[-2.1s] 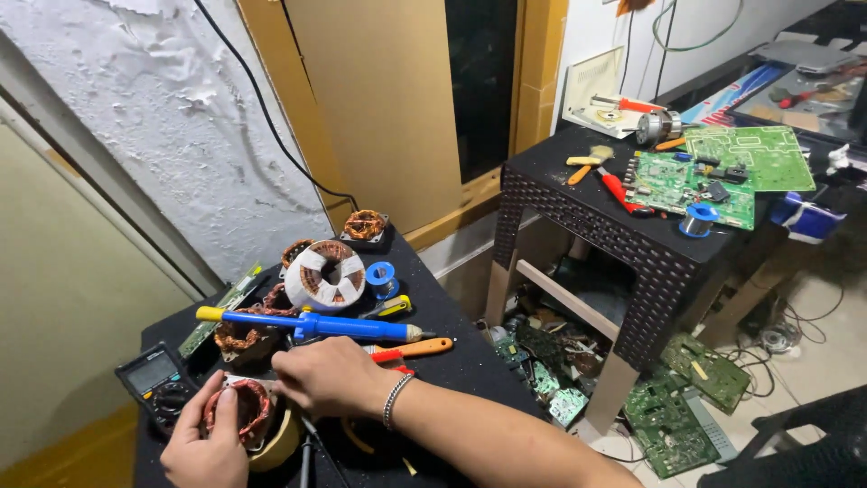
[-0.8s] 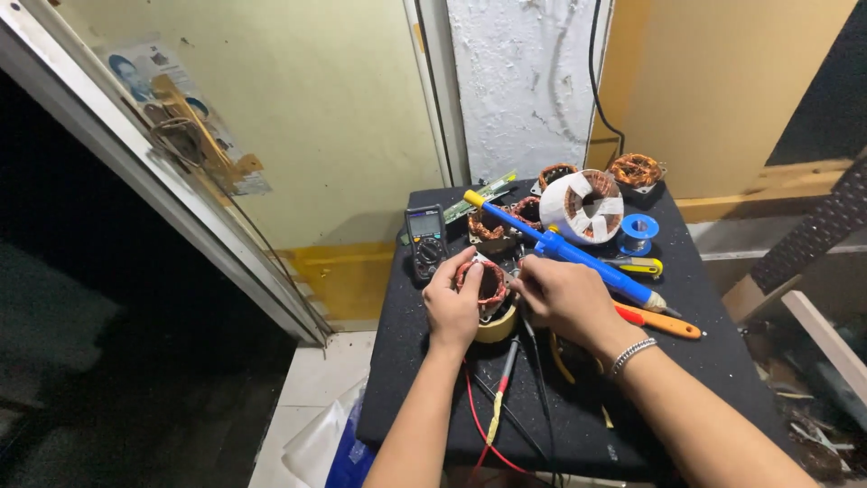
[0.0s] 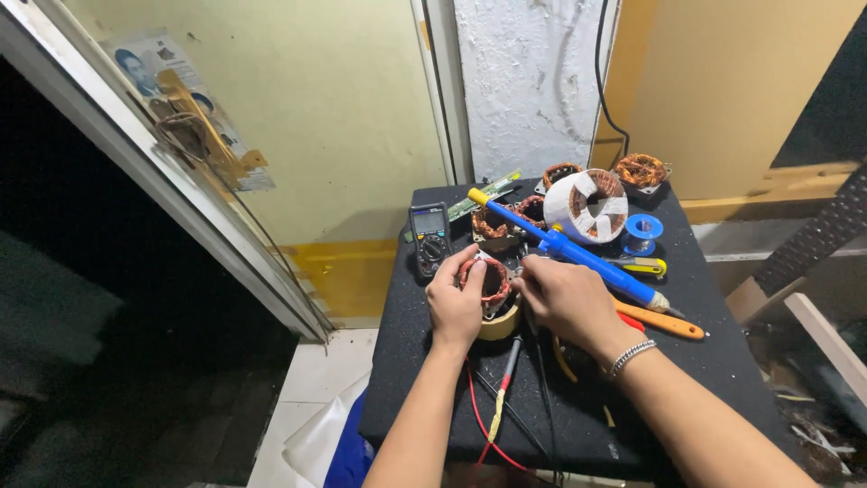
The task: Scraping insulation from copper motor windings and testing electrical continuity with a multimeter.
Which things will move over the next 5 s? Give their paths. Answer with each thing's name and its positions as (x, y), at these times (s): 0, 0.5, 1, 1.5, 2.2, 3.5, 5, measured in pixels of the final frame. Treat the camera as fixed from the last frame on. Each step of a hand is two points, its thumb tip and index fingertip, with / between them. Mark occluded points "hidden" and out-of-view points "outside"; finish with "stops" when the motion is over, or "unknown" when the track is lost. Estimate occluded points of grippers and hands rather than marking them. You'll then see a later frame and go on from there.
left hand: (480, 263)/(476, 245) (481, 264)/(476, 245) (480, 264)/(476, 246) (480, 263)/(475, 244) (480, 263)/(476, 245) (476, 263)/(471, 248) outside
right hand: (521, 284)/(532, 283) (524, 280)/(538, 280) (525, 282)/(538, 279) (524, 279)/(537, 279) (523, 277)/(537, 279) (524, 271)/(525, 254) unknown

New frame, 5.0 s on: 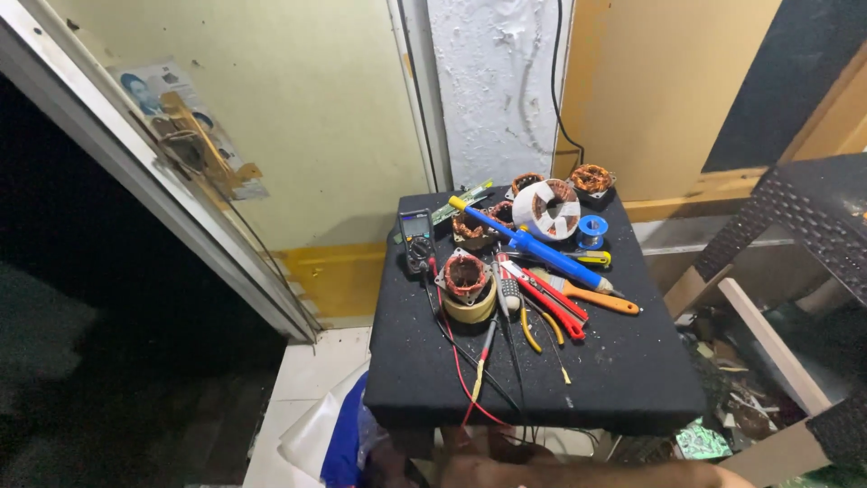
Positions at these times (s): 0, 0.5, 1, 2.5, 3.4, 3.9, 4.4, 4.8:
red utility knife: (547, 297) (547, 297) (537, 297) (590, 283) (532, 277) (552, 277) stops

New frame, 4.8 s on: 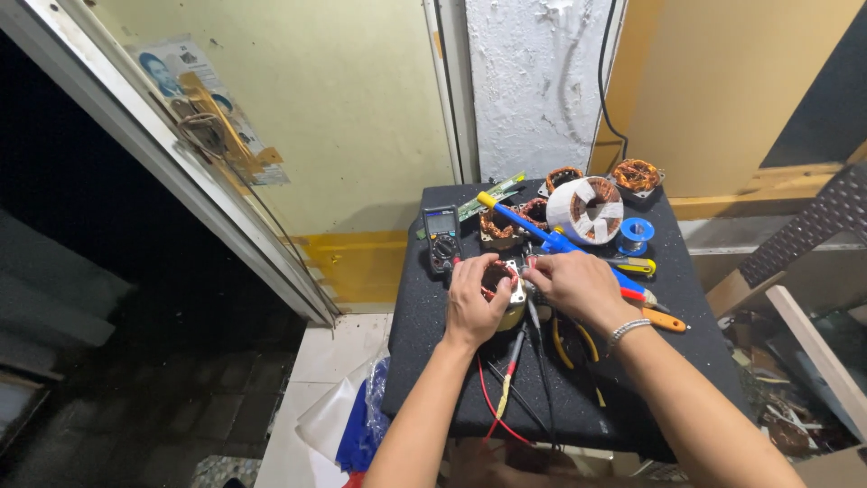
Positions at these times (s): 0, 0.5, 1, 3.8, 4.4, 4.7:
red utility knife: (587, 287) (583, 297) (584, 299) (619, 383) stops
left hand: (508, 281)/(497, 258) (507, 281)/(497, 258) (507, 282)/(497, 259) (465, 478)/(454, 485) (479, 388)/(501, 359) (510, 381)/(513, 356)

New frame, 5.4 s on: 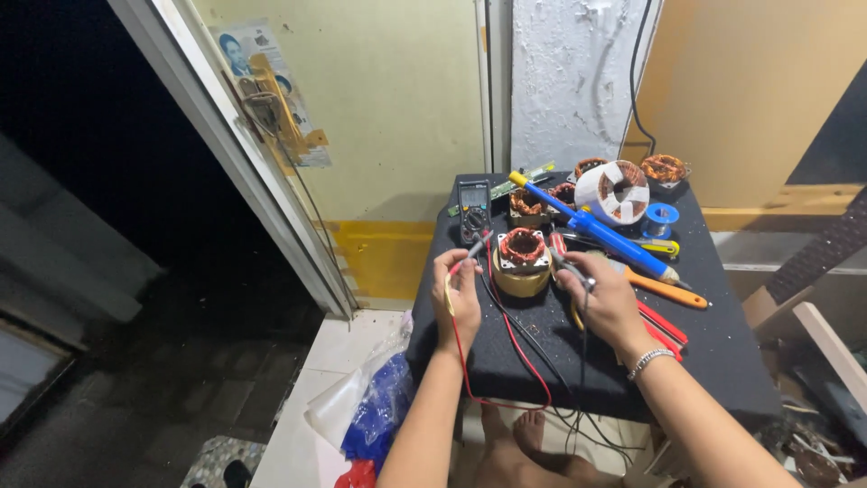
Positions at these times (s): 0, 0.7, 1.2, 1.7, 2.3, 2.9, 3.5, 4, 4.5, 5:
red multimeter probe with yellow tape: (467, 256) (473, 272) (474, 273) (474, 273) (473, 273) (474, 272) (505, 281) (507, 283) (507, 282) (474, 273)
left hand: (464, 260)/(464, 255) (486, 263)/(483, 264) (489, 262)/(489, 261) (489, 262)/(489, 261) (489, 263)/(488, 262) (489, 263)/(489, 262) (519, 277)/(522, 266) (524, 279)/(528, 265) (523, 278)/(526, 266) (471, 269)/(471, 244)
right hand: (559, 268)/(564, 252) (585, 263)/(577, 252) (593, 263)/(569, 262) (594, 264)/(570, 265) (589, 268)/(565, 269) (587, 273)/(562, 274) (590, 271)/(566, 271) (591, 270)/(568, 271) (593, 269)/(568, 271) (587, 274)/(577, 242)

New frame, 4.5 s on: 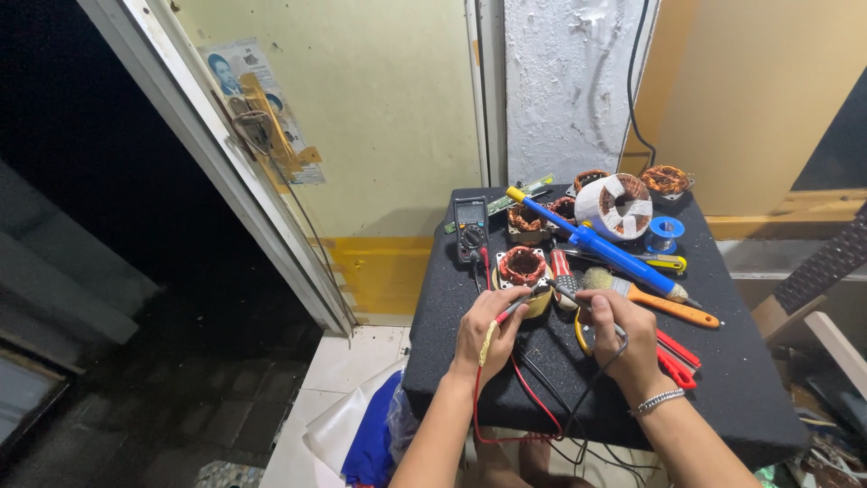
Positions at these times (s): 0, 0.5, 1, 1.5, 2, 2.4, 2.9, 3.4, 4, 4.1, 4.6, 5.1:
red utility knife: (669, 354) (669, 354) (626, 322) (616, 265) (611, 279) (609, 278) (615, 281) (613, 285) (611, 285) (609, 284) (612, 291) (613, 293)
red multimeter probe with yellow tape: (511, 309) (477, 299) (491, 346) stops
left hand: (528, 305)/(530, 292) (472, 294)/(472, 267) (535, 288)/(511, 240) (550, 286)/(518, 235) stops
right hand: (602, 294)/(575, 296) (595, 297)/(583, 264) (609, 320)/(613, 294) (577, 250)/(568, 235) (558, 266)/(565, 271) (555, 267)/(567, 274) (559, 268)/(575, 276) (561, 272)/(571, 277) (562, 271)/(572, 277) (559, 270)/(569, 275) (557, 277)/(567, 282) (562, 270)/(573, 277)

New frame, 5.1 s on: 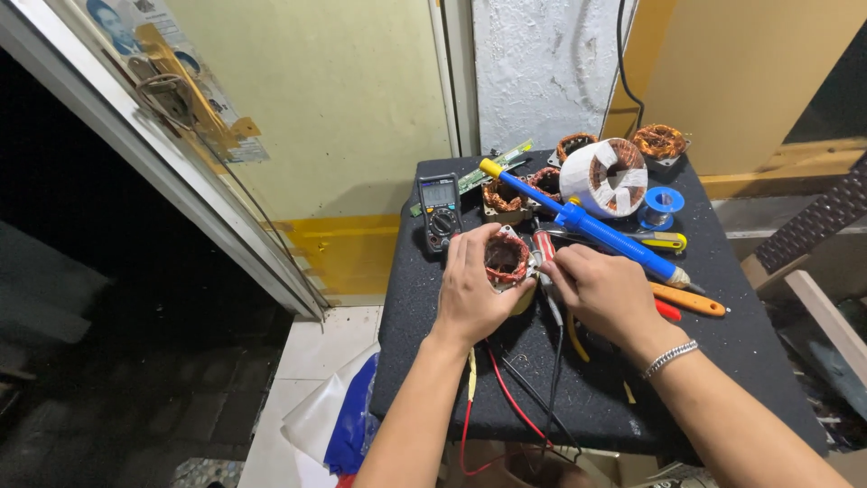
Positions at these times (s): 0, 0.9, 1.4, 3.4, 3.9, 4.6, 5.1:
red utility knife: (612, 291) (548, 268) (594, 339) hidden hidden (591, 349) (583, 352)
right hand: (550, 263)/(563, 270) (549, 268)/(560, 271) (548, 267)/(554, 273) (533, 269)/(522, 274) (527, 273)/(517, 261) (536, 268)/(537, 273) (538, 267)/(538, 273)

